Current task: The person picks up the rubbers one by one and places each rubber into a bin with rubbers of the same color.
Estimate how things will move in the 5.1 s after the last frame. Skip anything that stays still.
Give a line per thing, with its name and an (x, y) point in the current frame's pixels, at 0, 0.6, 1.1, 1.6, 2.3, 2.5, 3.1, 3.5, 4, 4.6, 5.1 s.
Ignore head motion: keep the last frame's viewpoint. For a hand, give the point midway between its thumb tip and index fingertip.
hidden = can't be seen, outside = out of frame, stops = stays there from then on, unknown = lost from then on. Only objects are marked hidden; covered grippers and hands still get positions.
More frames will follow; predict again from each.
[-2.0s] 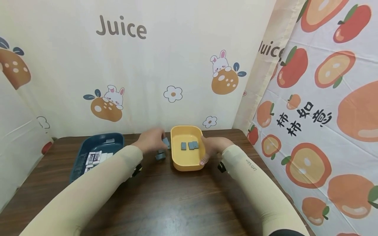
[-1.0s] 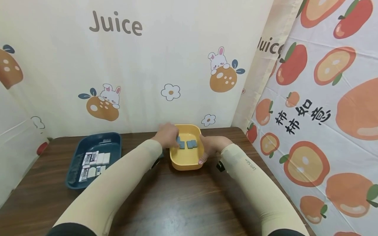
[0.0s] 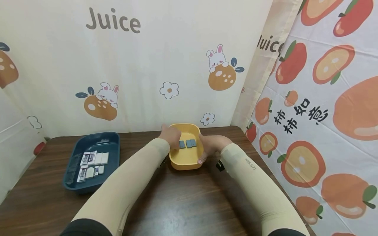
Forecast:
gray rectangular eraser: hidden hidden hidden hidden (161, 140) (161, 140) (159, 139) (160, 135) (162, 129) (188, 142) (193, 149)
left hand: (176, 146) (179, 146) (180, 145) (177, 130) (159, 136) (160, 140) (157, 140) (155, 140) (163, 132) (187, 147) (193, 154)

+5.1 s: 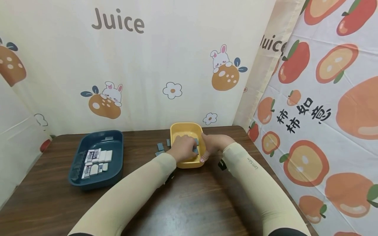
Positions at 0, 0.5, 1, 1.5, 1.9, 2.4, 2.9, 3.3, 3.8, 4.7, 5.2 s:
gray rectangular eraser: (168, 142) (168, 142) (168, 142) (168, 142) (168, 142) (168, 142) (167, 142) (166, 138) (165, 133) (189, 150) (190, 151)
left hand: (195, 155) (197, 155) (197, 153) (177, 134) (165, 131) (168, 142) (170, 145) (168, 146) (163, 136) (188, 155) (189, 156)

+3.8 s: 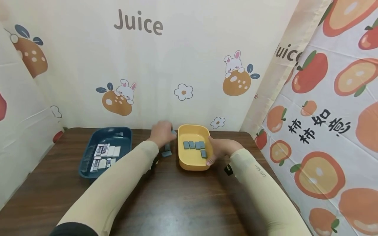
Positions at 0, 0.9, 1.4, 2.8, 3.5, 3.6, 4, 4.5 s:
gray rectangular eraser: (174, 133) (196, 152) stops
gray rectangular eraser: (167, 147) (167, 147) (167, 147) (167, 147) (168, 145) (168, 145) (169, 140) (176, 132)
left hand: (171, 136) (195, 157) (196, 158) (170, 139) (167, 146) (167, 146) (167, 143) (178, 136)

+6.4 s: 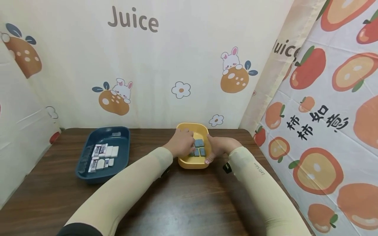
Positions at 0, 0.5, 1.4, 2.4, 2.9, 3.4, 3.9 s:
gray rectangular eraser: (166, 153) (166, 153) (166, 153) (184, 147) hidden hidden hidden
left hand: (192, 151) (174, 138) (166, 155) (183, 152) (183, 155) stops

